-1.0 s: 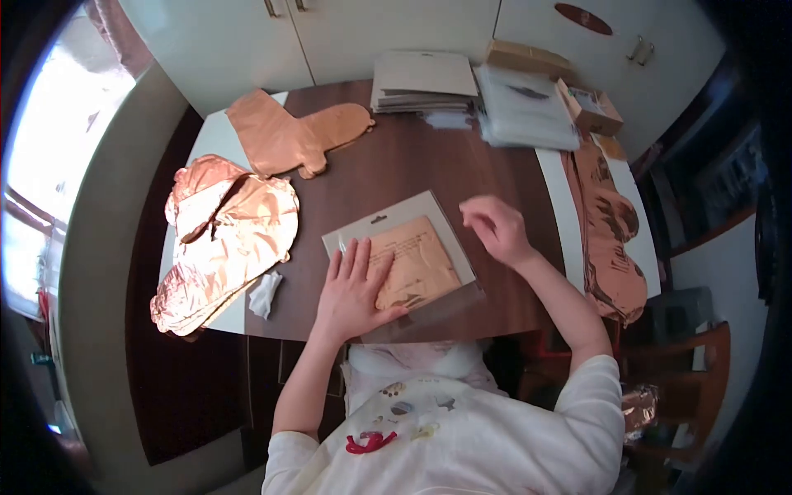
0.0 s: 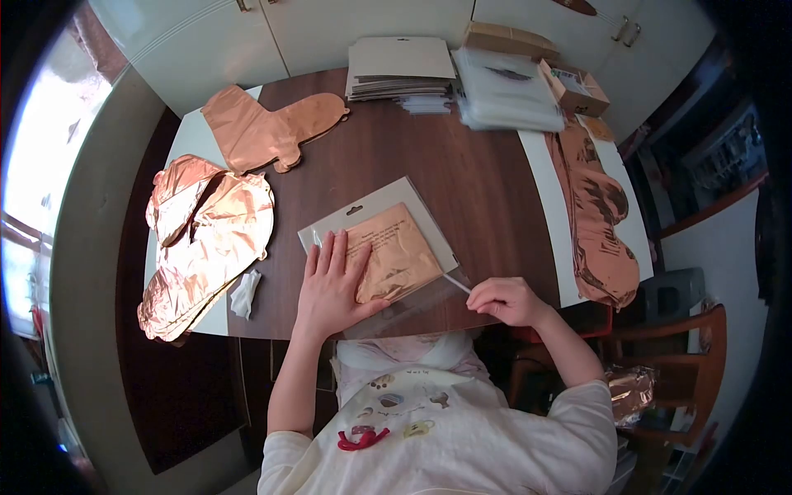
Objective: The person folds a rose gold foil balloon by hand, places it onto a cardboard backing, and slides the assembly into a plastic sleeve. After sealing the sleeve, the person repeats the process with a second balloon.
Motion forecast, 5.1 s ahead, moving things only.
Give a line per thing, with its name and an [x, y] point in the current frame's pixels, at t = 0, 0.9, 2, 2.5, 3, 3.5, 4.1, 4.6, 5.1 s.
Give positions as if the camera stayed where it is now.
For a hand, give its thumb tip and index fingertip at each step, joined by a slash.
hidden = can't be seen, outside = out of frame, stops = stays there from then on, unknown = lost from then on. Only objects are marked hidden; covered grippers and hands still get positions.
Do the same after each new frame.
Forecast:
left hand: [389, 303]/[363, 242] [388, 302]/[364, 244] [387, 303]/[365, 243] [388, 305]/[367, 245] [355, 294]/[346, 255] [355, 325]/[349, 286] [353, 309]/[356, 277] [354, 309]/[359, 277] [348, 318]/[359, 292]
right hand: [475, 311]/[475, 306] [455, 303]/[436, 268] [446, 286]/[437, 254] [443, 290]/[430, 248] [444, 297]/[431, 255] [435, 281]/[431, 275] [368, 336]/[361, 328] [363, 335]/[368, 329] [608, 252]/[599, 252]

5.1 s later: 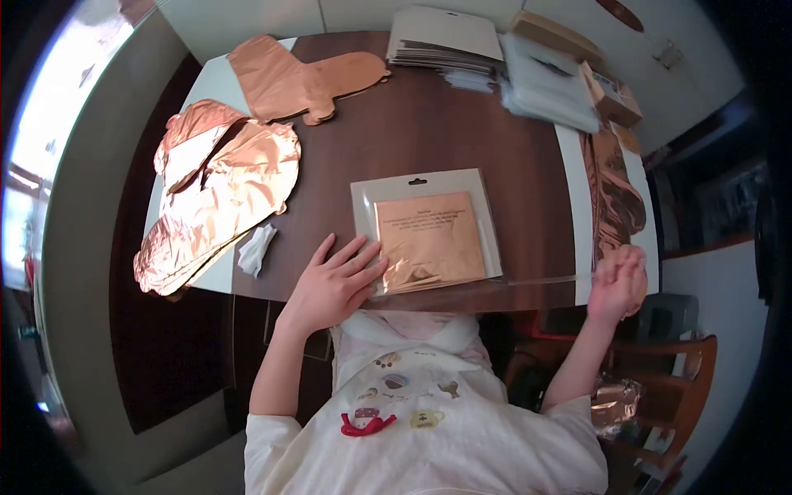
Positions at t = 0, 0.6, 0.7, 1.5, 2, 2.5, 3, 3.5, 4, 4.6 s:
clear adhesive backing strip: [538, 281] [543, 279] [544, 279] [551, 276] [550, 280] [548, 281] [553, 273] [555, 271] [556, 273] [550, 279]
left hand: [369, 287]/[385, 260] [373, 323]/[384, 291] [372, 316]/[382, 292] [366, 295]/[371, 297] [360, 293]/[357, 284] [429, 324]/[430, 282] [396, 310]/[391, 280] [437, 280]/[432, 232] [423, 260]/[401, 201] [387, 193]/[363, 173]
right hand: [633, 257]/[626, 256] [490, 323]/[494, 276] [491, 319]/[495, 277] [488, 293]/[498, 298] [492, 286]/[498, 282] [479, 301]/[467, 286] [474, 281]/[473, 269] [458, 276]/[468, 225] [456, 280]/[481, 208] [450, 284]/[495, 211]

